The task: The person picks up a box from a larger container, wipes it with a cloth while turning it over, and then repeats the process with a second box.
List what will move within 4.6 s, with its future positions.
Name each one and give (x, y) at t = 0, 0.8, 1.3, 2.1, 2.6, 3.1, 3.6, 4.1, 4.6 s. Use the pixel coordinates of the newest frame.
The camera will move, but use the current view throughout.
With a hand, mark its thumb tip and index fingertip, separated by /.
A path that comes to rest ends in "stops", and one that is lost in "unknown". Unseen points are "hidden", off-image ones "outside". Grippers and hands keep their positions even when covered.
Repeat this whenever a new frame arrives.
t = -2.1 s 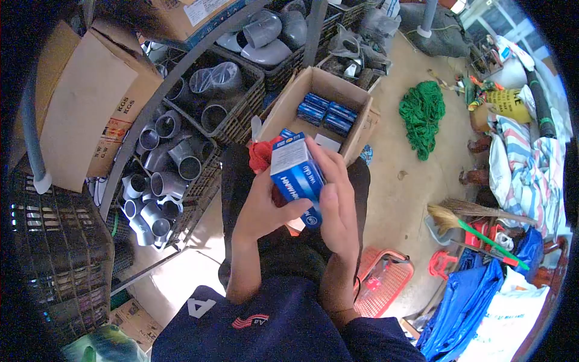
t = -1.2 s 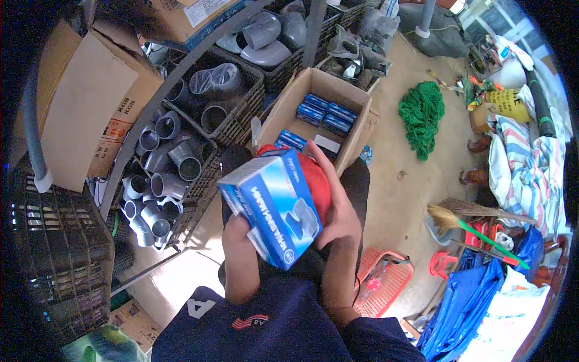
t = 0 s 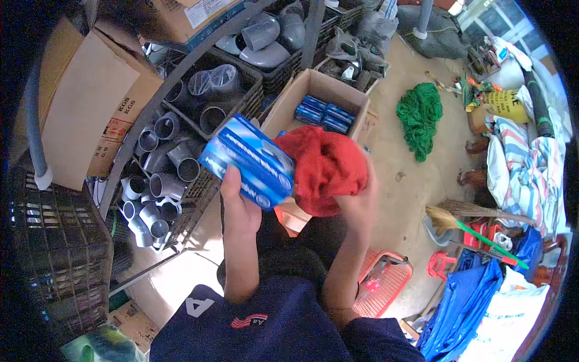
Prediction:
blue ball valve box: (248, 163) (267, 163) (251, 157) (256, 155) (245, 150) (266, 165) (247, 162) (264, 163) (282, 170)
red cloth: (324, 169) (325, 166) (302, 160) (317, 165) (302, 168) (332, 167) (359, 183) (366, 183) (364, 163)
left hand: (224, 170)/(241, 145) (271, 172)/(262, 148) (251, 160)/(259, 144) (236, 150)/(263, 137) (224, 151)/(260, 138) (288, 181)/(275, 152) (237, 162)/(261, 144) (245, 155)/(278, 140) (255, 164)/(282, 156)
right hand: (325, 184)/(350, 144) (329, 180)/(357, 134) (290, 186)/(330, 128) (316, 171)/(338, 134) (300, 193)/(316, 140) (319, 179)/(358, 141) (400, 207)/(384, 163) (413, 189)/(403, 161) (397, 181)/(391, 154)

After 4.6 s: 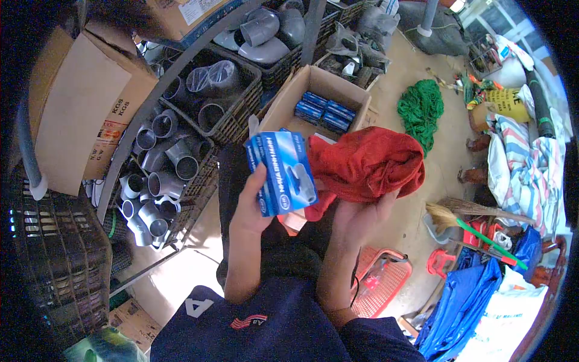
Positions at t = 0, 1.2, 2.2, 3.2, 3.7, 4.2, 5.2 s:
blue ball valve box: (281, 172) (261, 177) (254, 174) (274, 184) (271, 186) (261, 183) (251, 193)
red cloth: (366, 166) (319, 168) (323, 188) (321, 200) (317, 207) (314, 204) (308, 205)
left hand: (254, 167)/(281, 158) (220, 186)/(251, 154) (233, 172)/(252, 154) (280, 198)/(270, 154) (273, 193)/(270, 139) (236, 169)/(266, 129) (188, 177)/(260, 130)
right hand: (399, 185)/(394, 156) (326, 177)/(336, 145) (318, 212)/(331, 166) (311, 226)/(327, 175) (304, 237)/(315, 185) (303, 229)/(311, 181) (302, 222)/(308, 176)

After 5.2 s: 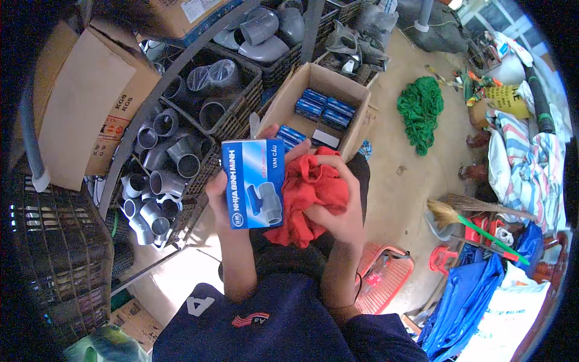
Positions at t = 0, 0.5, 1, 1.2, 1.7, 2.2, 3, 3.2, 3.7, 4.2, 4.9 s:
blue ball valve box: (253, 183) (262, 165) (275, 168) (274, 157) (292, 197) (291, 208) (295, 233) (293, 235) (284, 192) (298, 204) (291, 191)
red cloth: (309, 195) (322, 188) (325, 186) (319, 191) (346, 231) (344, 256) (334, 192) (313, 190) (275, 148) (260, 159) (247, 168)
left hand: (190, 168)/(262, 121) (257, 156)/(266, 125) (294, 169)/(278, 123) (275, 150)/(271, 119) (279, 184)/(287, 140) (309, 219)/(272, 152) (236, 213)/(294, 197) (257, 229)/(292, 194) (268, 180)/(274, 160) (244, 170)/(249, 148) (224, 171)/(225, 140)
right hand: (304, 211)/(310, 166) (320, 202)/(330, 157) (314, 203)/(330, 157) (310, 209)/(330, 162) (335, 241)/(368, 194) (332, 264)/(361, 225) (333, 208)/(355, 175) (325, 211)/(332, 182) (271, 230)/(305, 162) (286, 218)/(313, 169) (291, 191)/(303, 157)

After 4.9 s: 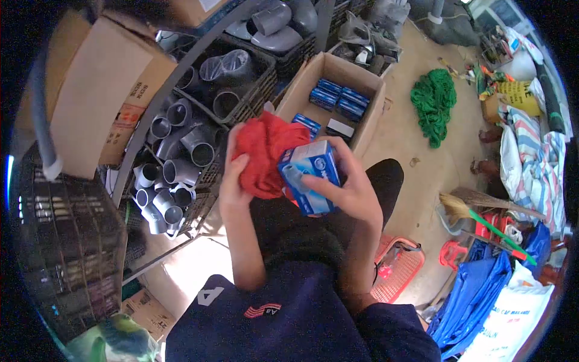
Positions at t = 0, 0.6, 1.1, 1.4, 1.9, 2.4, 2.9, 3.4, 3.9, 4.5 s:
blue ball valve box: (310, 176) (311, 90) (314, 97) (316, 106) stops
red cloth: (266, 154) (251, 151) (247, 156) (251, 154) (258, 149) (292, 129) (312, 147) (289, 155) (277, 167) (262, 162)
blue ball valve box: (308, 122) (308, 122) (308, 122) (308, 122) (305, 120) (343, 102) (368, 146) (342, 139) (339, 141) (325, 157)
left hand: (243, 156)/(243, 127) (222, 153)/(237, 139) (217, 155)/(235, 142) (222, 154)/(238, 142) (232, 148)/(244, 137) (268, 138)/(271, 110) (313, 170)/(288, 111) (288, 177)/(271, 117) (282, 186)/(261, 121) (268, 179)/(250, 119)
right hand: (311, 176)/(322, 143) (308, 96)/(316, 82) (316, 106)/(314, 91) (303, 118)/(306, 107) (307, 125)/(307, 110) (359, 97)/(360, 80) (364, 149)/(394, 109) (338, 141)/(371, 98) (330, 146)/(361, 98) (326, 155)/(356, 101)

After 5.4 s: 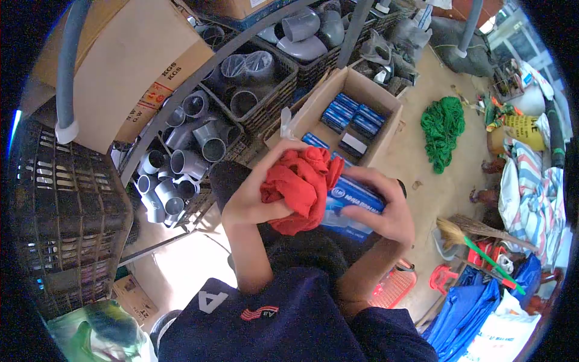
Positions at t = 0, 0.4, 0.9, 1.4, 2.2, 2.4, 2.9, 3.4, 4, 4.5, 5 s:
red cloth: (300, 187) (300, 175) (299, 164) (308, 171) (299, 161) (294, 154) (304, 172) (303, 172) (309, 180) (302, 175) (308, 182)
blue ball valve box: (353, 205) (357, 189) (355, 162) (358, 166) (345, 165) (339, 174) (352, 167) (353, 167) (387, 166) (378, 176) (397, 182)
left hand: (292, 208)/(302, 142) (293, 200)/(300, 136) (294, 172)/(289, 119) (312, 176)/(310, 123) (305, 166)/(291, 116) (298, 168)/(283, 114) (311, 180)/(306, 126) (309, 187)/(307, 132) (297, 202)/(304, 136) (299, 192)/(298, 129) (295, 201)/(302, 129)
right hand: (344, 213)/(346, 172) (352, 199)/(358, 160) (361, 165)/(381, 122) (378, 161)/(384, 128) (335, 179)/(362, 131) (336, 192)/(360, 133) (344, 176)/(370, 126) (346, 182)/(374, 129) (388, 170)/(394, 141) (366, 200)/(422, 141) (410, 216)/(404, 136)

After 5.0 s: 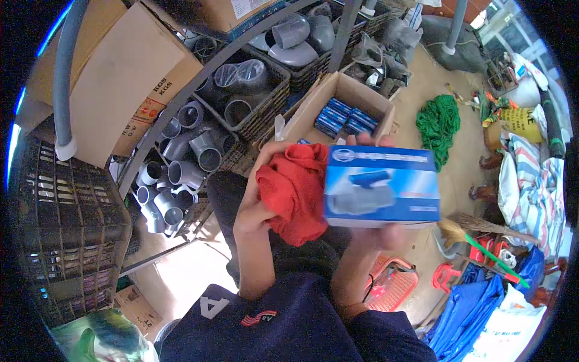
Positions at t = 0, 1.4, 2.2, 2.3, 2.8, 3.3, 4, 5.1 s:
red cloth: (294, 190) (281, 206) (298, 214) (298, 215) (296, 217) (317, 185) (351, 161) (328, 173)
blue ball valve box: (381, 186) (322, 165) (315, 166) (311, 166) (301, 165) (271, 169) (265, 160) (281, 162)
left hand: (281, 208)/(287, 138) (266, 199)/(272, 144) (298, 181)/(284, 144) (289, 179)/(286, 149) (247, 181)/(281, 151) (262, 180)/(276, 120) (271, 169)/(272, 117) (309, 200)/(277, 126)
right hand: (393, 220)/(388, 139) (312, 216)/(346, 133) (307, 206)/(339, 142) (302, 205)/(335, 144) (296, 203)/(325, 144) (293, 217)/(323, 126) (343, 179)/(378, 129) (315, 201)/(336, 141)

